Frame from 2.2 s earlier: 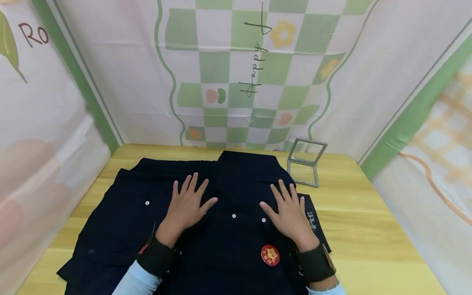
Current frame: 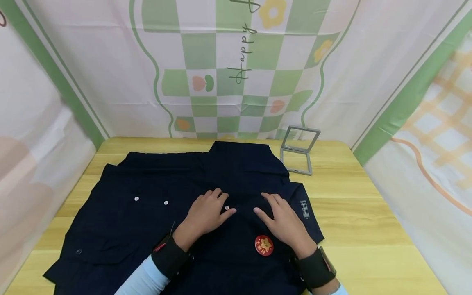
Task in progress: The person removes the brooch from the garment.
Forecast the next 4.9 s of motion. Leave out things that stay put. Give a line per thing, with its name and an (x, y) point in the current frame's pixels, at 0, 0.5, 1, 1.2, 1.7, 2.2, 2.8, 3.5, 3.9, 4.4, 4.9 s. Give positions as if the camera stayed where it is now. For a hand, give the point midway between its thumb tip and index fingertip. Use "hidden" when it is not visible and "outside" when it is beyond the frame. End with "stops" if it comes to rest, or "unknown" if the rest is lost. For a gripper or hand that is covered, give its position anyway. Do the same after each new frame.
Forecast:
left hand: (239, 204) (244, 209) (252, 217) (255, 219) (257, 223) (260, 228) (263, 233) (265, 238) (265, 240) (264, 242) (265, 246)
right hand: (266, 203) (266, 206) (265, 211) (265, 212) (264, 217) (267, 223) (270, 225) (271, 230) (272, 234) (271, 240) (272, 242)

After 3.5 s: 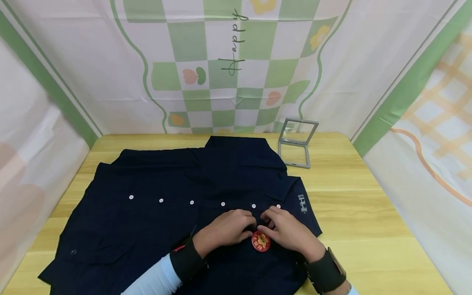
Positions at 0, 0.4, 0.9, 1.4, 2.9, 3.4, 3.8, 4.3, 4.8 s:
left hand: (262, 235) (262, 236) (260, 239) (261, 243) (260, 242) (261, 245) stops
right hand: (267, 227) (268, 231) (268, 237) stops

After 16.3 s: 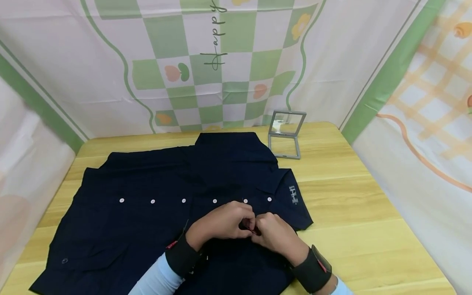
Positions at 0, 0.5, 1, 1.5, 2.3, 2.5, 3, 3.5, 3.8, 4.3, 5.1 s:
right hand: (264, 238) (262, 236) (260, 234) (257, 231) (259, 229) (258, 231) (259, 232) (266, 233) (263, 234) stops

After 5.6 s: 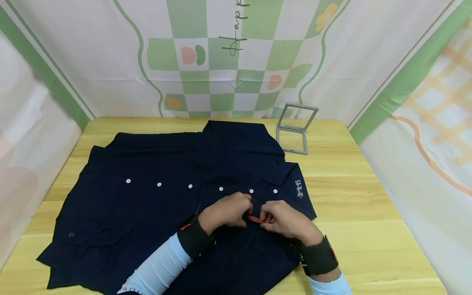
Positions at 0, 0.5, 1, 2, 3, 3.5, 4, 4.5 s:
round red brooch: (256, 219) (257, 219) (259, 219) (261, 218) (263, 215) (249, 205) (234, 200) (211, 195)
left hand: (256, 225) (256, 224) (256, 224) (257, 223) (256, 222) (250, 207) (241, 199) (231, 174)
right hand: (270, 228) (273, 227) (274, 226) (277, 224) (278, 220) (263, 211) (245, 204) (224, 195)

